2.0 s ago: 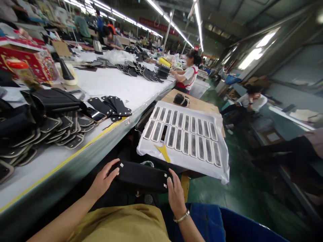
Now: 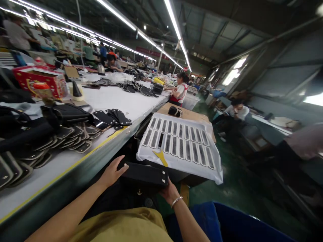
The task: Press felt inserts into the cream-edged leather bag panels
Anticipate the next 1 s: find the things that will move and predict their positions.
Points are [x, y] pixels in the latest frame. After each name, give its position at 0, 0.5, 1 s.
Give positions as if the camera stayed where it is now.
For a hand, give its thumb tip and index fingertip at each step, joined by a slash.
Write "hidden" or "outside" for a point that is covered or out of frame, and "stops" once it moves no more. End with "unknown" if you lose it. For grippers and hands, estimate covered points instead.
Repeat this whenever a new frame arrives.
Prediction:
black leather bag with cream interior: [145, 177] [156, 176] [155, 173]
left hand: [128, 164]/[127, 158] [141, 182]/[152, 161] [145, 179]/[150, 157]
right hand: [171, 176]/[162, 179] [173, 177]/[169, 178] [166, 186]/[166, 183]

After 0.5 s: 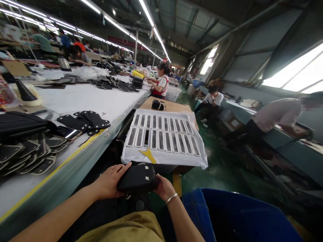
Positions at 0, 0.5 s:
left hand: [120, 191]/[130, 164] [124, 187]/[129, 160]
right hand: [157, 175]/[153, 176] [150, 186]/[149, 183]

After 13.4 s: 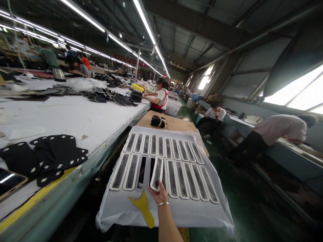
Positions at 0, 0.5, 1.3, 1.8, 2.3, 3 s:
cream-edged felt insert with black lining: [157, 173] [160, 161] outside outside outside outside
right hand: [159, 179]/[156, 180] [163, 164]/[161, 165] [206, 226]/[164, 202] outside outside outside

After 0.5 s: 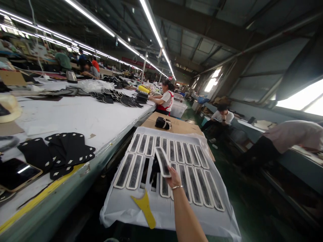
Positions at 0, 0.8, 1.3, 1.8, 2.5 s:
cream-edged felt insert with black lining: [163, 162] outside outside outside outside
right hand: [166, 165]/[163, 167] [207, 227]/[166, 202] outside outside outside

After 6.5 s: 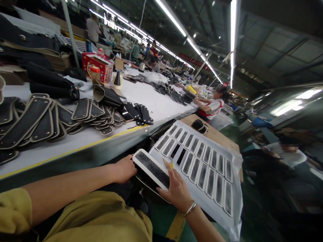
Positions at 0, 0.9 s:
right hand: [161, 188]/[167, 165] [162, 193]/[157, 177]

